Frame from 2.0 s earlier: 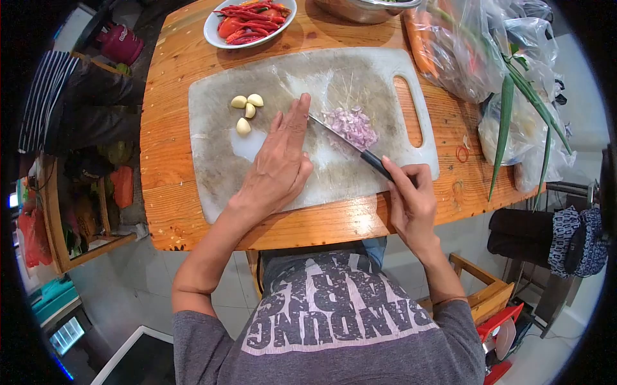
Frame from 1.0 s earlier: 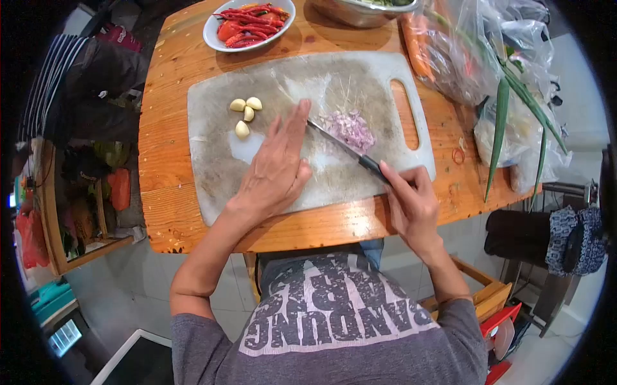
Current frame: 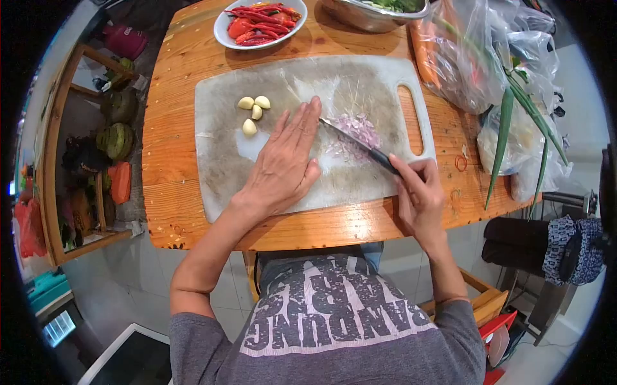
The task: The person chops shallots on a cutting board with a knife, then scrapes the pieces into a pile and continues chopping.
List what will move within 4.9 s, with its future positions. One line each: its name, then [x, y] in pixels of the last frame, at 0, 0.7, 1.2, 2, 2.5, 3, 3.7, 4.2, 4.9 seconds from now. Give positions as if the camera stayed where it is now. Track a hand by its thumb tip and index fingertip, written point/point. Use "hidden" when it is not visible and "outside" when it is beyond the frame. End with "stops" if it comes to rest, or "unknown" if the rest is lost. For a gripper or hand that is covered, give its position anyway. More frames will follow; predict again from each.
black-handled kitchen knife: [369, 150] [377, 163] [381, 167] [367, 151] [361, 165] [380, 165] [371, 159] [360, 164] [360, 162]
left hand: [309, 161]/[314, 99] [312, 169]/[326, 106] [314, 174]/[333, 113] [308, 163]/[313, 100] [305, 169]/[313, 103] [310, 174]/[329, 111] [304, 163]/[313, 97] [299, 169]/[312, 104] [296, 164]/[306, 100]
right hand: [400, 181]/[393, 156] [403, 195]/[399, 170] [406, 198]/[405, 175] [398, 192]/[390, 165] [388, 204]/[380, 177] [404, 201]/[399, 172] [403, 194]/[393, 167] [388, 205]/[381, 176] [384, 196]/[379, 171]

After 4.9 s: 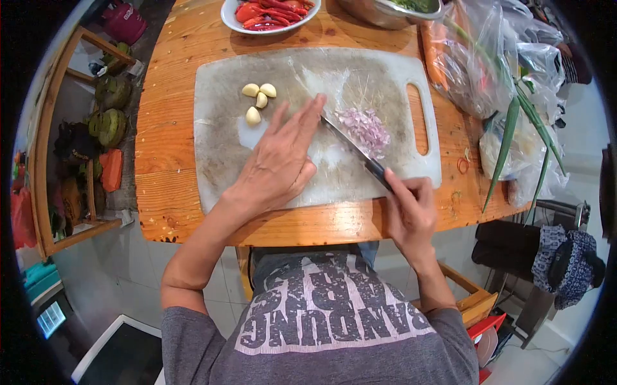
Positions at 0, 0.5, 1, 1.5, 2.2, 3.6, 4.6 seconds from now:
black-handled kitchen knife: [366, 159] [354, 169] [367, 158] [381, 155] [389, 144] [383, 148] [375, 157]
right hand: [389, 194]/[387, 169] [377, 208]/[372, 184] [391, 194]/[388, 167] [408, 184]/[403, 155] [424, 173]/[415, 148] [419, 176]/[409, 146] [400, 192]/[395, 166]

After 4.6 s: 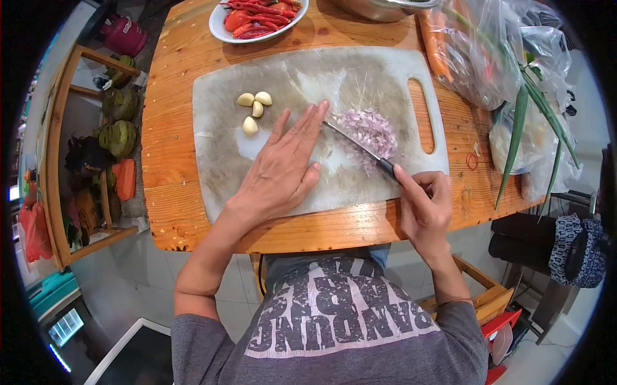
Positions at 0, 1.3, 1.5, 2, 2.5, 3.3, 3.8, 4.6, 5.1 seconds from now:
black-handled kitchen knife: [377, 159] [362, 166] [371, 166] [386, 150] [389, 139] [384, 158] [383, 161] [394, 171] [392, 164]
left hand: [311, 167]/[321, 101] [305, 165]/[316, 102] [306, 164]/[320, 100] [307, 166]/[325, 103] [311, 166]/[325, 102] [308, 171]/[323, 107] [307, 168]/[324, 104] [315, 178]/[339, 115] [310, 174]/[329, 112]
right hand: [405, 194]/[397, 169] [384, 200]/[376, 174] [402, 200]/[393, 177] [419, 176]/[408, 152] [425, 166]/[412, 142] [418, 188]/[406, 164] [414, 189]/[404, 160] [420, 200]/[415, 177] [419, 186]/[410, 161]

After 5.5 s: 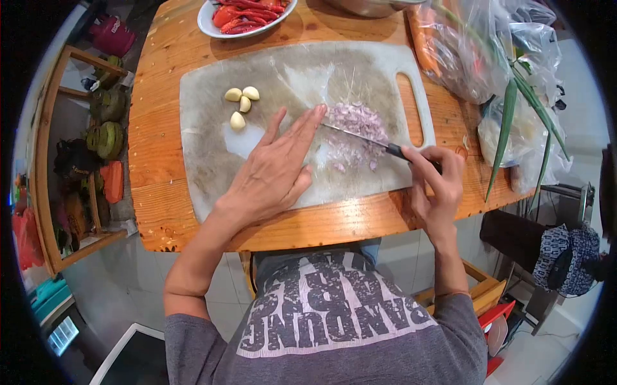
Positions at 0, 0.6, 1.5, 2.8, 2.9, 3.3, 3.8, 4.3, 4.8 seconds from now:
black-handled kitchen knife: [385, 146] [386, 137] [371, 158] [374, 149] [372, 149] [369, 155] [356, 167] [372, 155] [385, 167]
right hand: [414, 169]/[404, 145] [415, 157]/[403, 133] [399, 186]/[388, 163] [400, 176]/[393, 152] [400, 176]/[393, 151] [392, 186]/[386, 163] [376, 195]/[369, 176] [398, 180]/[393, 156] [408, 193]/[406, 169]

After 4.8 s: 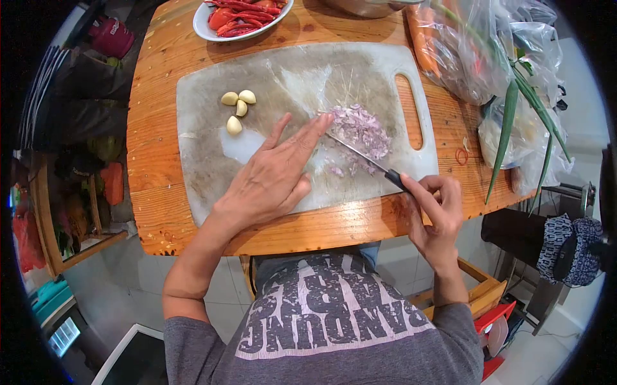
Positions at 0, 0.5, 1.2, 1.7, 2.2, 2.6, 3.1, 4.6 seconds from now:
black-handled kitchen knife: [384, 171] [378, 171] [382, 152] [391, 154] [389, 159] [394, 145] [394, 157] [392, 146]
right hand: [407, 197]/[405, 173] [398, 195]/[396, 171] [410, 181]/[403, 157] [418, 180]/[410, 156] [412, 183]/[407, 160] [423, 165]/[414, 144] [422, 178]/[411, 156] [426, 152]/[410, 137]

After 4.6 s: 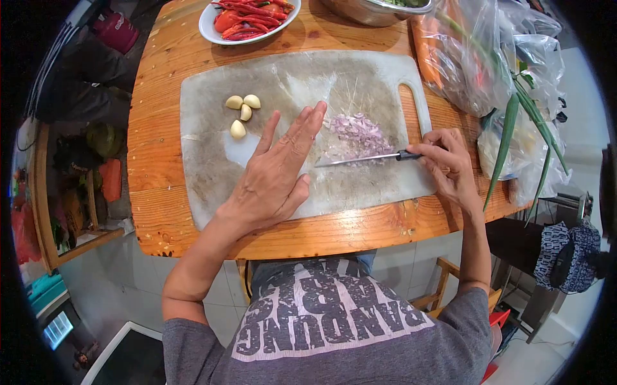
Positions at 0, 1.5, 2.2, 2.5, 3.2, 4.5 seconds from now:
black-handled kitchen knife: [392, 156] [396, 162] [392, 109] [376, 113] [402, 130] [388, 147]
left hand: [299, 178]/[318, 109] [284, 165]/[290, 101] [286, 168]/[289, 103] [283, 162]/[284, 100] [280, 182]/[287, 128] [368, 203]/[387, 154]
right hand: [425, 162]/[411, 147] [428, 178]/[419, 160] [424, 118]/[415, 102] [409, 119]/[398, 105] [428, 146]/[423, 126] [413, 173]/[416, 155]

